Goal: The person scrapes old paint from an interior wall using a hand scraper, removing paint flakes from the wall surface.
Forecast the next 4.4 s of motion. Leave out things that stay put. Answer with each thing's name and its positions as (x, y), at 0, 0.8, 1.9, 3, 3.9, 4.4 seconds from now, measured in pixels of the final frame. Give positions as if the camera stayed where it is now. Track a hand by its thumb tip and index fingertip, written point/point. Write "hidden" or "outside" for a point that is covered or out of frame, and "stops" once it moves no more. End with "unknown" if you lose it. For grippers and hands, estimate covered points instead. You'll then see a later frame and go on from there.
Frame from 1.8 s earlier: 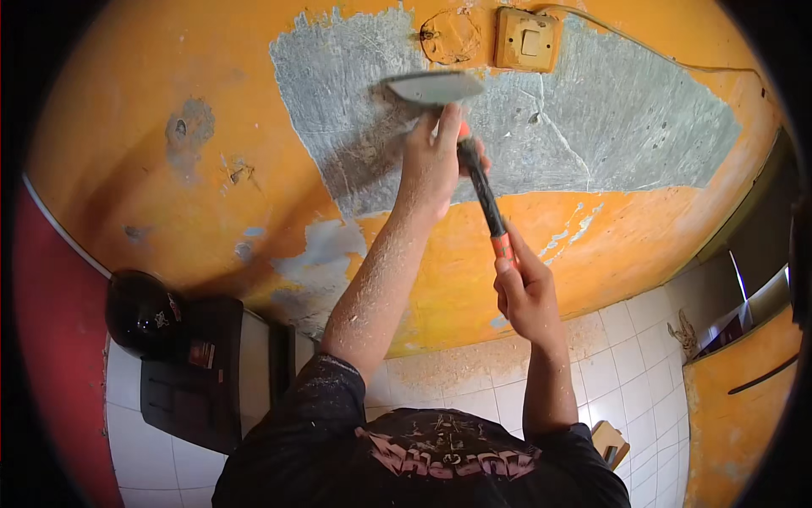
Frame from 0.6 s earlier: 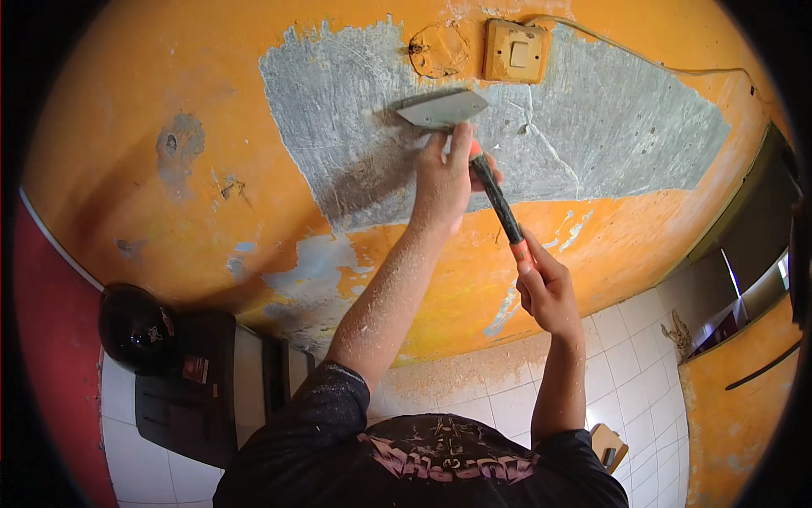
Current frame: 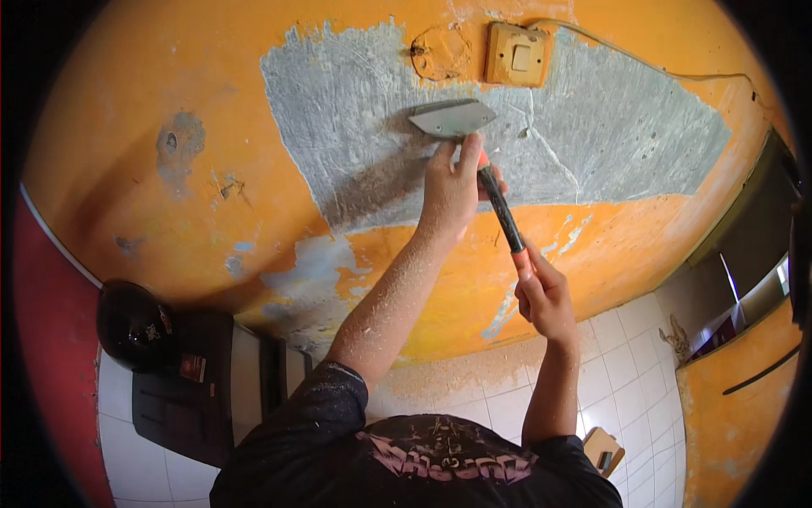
paint scraper with black and orange handle: (486, 175) (479, 153) (489, 311) (635, 267) (684, 234) (680, 224)
left hand: (474, 130)/(482, 151) (466, 108)/(477, 124) (481, 282)/(489, 286) (637, 253)/(635, 258) (686, 213)/(689, 222) (684, 205)/(686, 215)
right hand: (520, 269)/(514, 239) (514, 250)/(508, 220) (504, 374)/(512, 347) (648, 315)/(647, 301) (686, 273)/(679, 261) (682, 261)/(676, 252)

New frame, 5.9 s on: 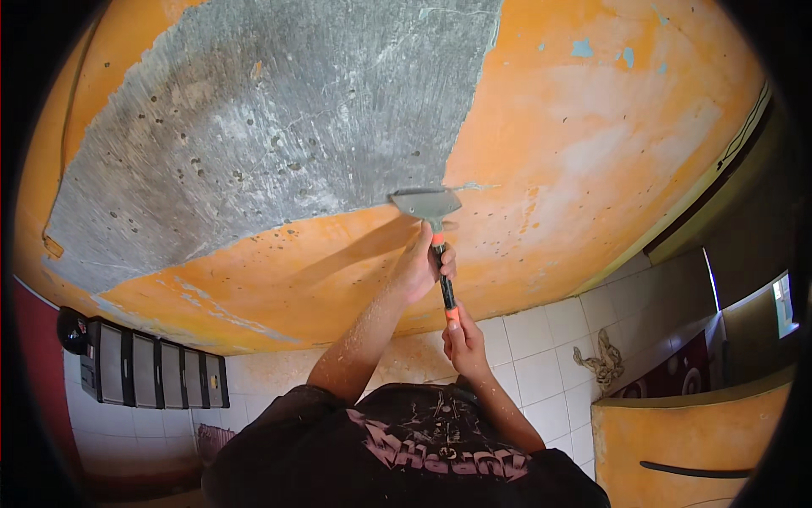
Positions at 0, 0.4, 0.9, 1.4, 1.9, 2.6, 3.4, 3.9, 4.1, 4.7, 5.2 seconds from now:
paint scraper with black and orange handle: (440, 254) (445, 257) (442, 264) (449, 246) (441, 257) (442, 257) (443, 260) (444, 253) (461, 217) (446, 249) (454, 228)
left hand: (421, 227)/(453, 239) (426, 222)/(460, 230) (424, 224)/(446, 247) (428, 211)/(462, 216) (421, 215)/(448, 234) (424, 214)/(450, 238) (425, 219)/(459, 230) (425, 211)/(460, 224) (434, 177)/(474, 193) (427, 204)/(467, 215) (430, 189)/(470, 202)

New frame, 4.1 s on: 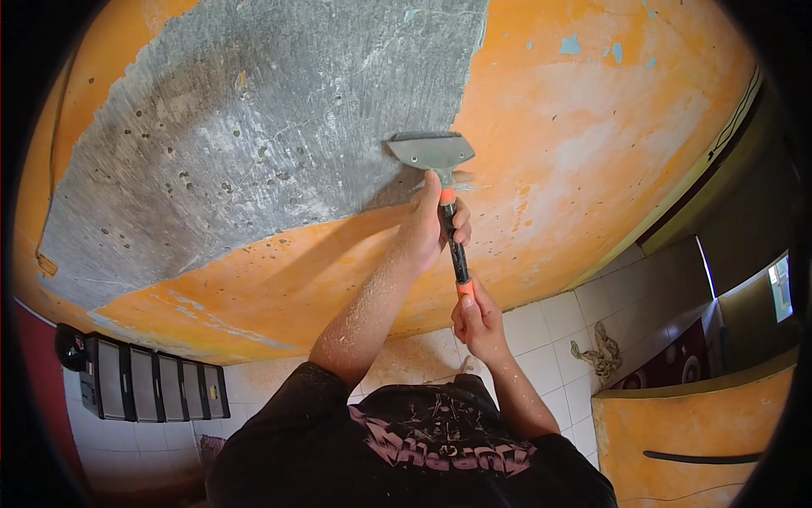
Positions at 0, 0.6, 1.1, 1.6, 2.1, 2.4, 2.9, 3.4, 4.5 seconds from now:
paint scraper with black and orange handle: (450, 216) (437, 248) (444, 227) (451, 221) (432, 263) (434, 261) (442, 257) (445, 250) (456, 227)
left hand: (421, 176)/(463, 191) (416, 205)/(456, 213) (418, 188)/(459, 200) (421, 184)/(463, 196) (412, 229)/(439, 244) (414, 225)/(450, 234) (423, 217)/(457, 226) (423, 211)/(457, 224) (430, 188)/(459, 221)
right hand: (464, 296)/(453, 286) (456, 315)/(447, 298) (461, 304)/(450, 288) (464, 298)/(453, 286) (447, 327)/(439, 312) (448, 325)/(440, 312) (453, 322)/(444, 310) (457, 320)/(449, 309) (468, 309)/(457, 297)

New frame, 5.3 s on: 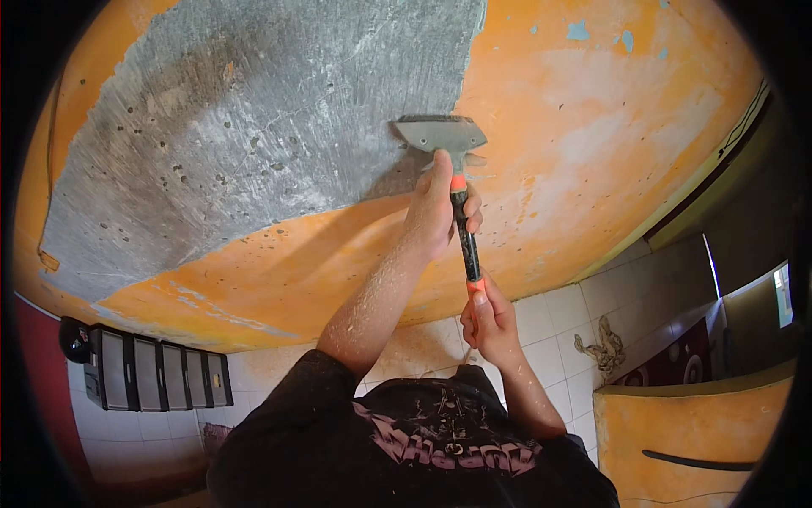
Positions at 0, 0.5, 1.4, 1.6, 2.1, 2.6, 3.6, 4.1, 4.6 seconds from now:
paint scraper with black and orange handle: (461, 206) (456, 219) (457, 213) (471, 157) (468, 187) (460, 201) (492, 120) (493, 128) (463, 166)
left hand: (432, 155)/(476, 175) (430, 170)/(465, 196) (437, 148)/(458, 179) (440, 98)/(474, 137) (442, 130)/(474, 161) (439, 128)/(467, 164) (454, 55)/(509, 82) (445, 58)/(492, 98) (430, 101)/(484, 114)
right hand: (475, 294)/(464, 278) (471, 299)/(459, 289) (476, 294)/(464, 277) (488, 267)/(471, 255) (484, 286)/(469, 273) (484, 286)/(468, 279) (522, 248)/(499, 229) (526, 250)/(498, 240) (501, 274)/(487, 252)

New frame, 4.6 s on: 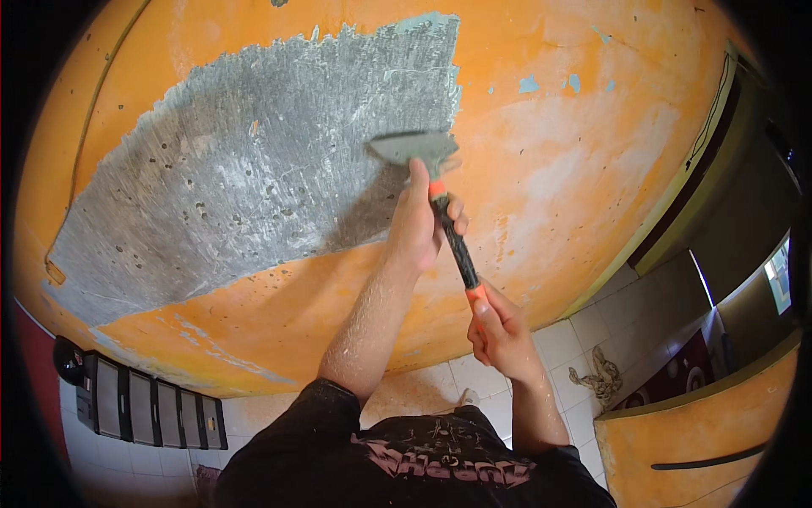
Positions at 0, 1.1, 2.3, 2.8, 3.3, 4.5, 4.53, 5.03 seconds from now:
paint scraper with black and orange handle: (443, 211) (463, 162) (467, 180) (475, 131) (466, 155) (473, 149) (472, 153) (484, 110)
left hand: (414, 158)/(459, 166) (430, 120)/(471, 129) (437, 122)/(482, 133) (439, 81)/(485, 92) (437, 105)/(482, 112) (440, 93)/(484, 102) (440, 97)/(485, 106) (447, 61)/(490, 70)
right hand: (480, 299)/(467, 283) (495, 291)/(499, 258) (502, 297)/(505, 264) (519, 266)/(519, 231) (510, 280)/(513, 244) (511, 274)/(510, 237) (511, 277)/(510, 240) (530, 245)/(527, 209)

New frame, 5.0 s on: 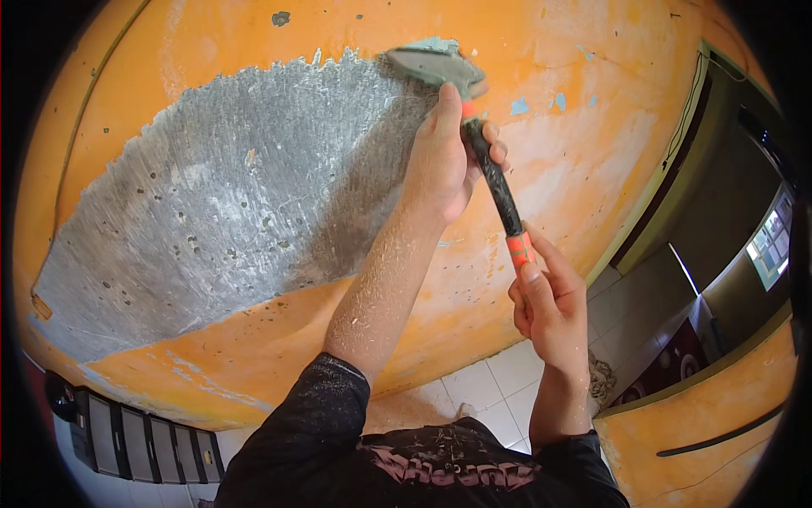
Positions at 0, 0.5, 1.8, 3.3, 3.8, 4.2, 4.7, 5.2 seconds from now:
paint scraper with black and orange handle: (477, 138) (466, 145) (456, 160) (431, 305) (428, 308) (435, 297) (430, 314) (428, 313)
left hand: (441, 91)/(479, 97) (431, 98)/(473, 107) (432, 114)/(467, 118) (413, 276)/(438, 280) (413, 276)/(433, 282) (419, 269)/(443, 271) (415, 283)/(433, 295) (415, 277)/(429, 290)
right hand: (527, 264)/(520, 230) (518, 267)/(511, 235) (499, 277)/(492, 247) (444, 369)/(445, 349) (446, 368)/(445, 348) (452, 364)/(451, 344) (450, 373)/(451, 354) (449, 370)/(449, 350)

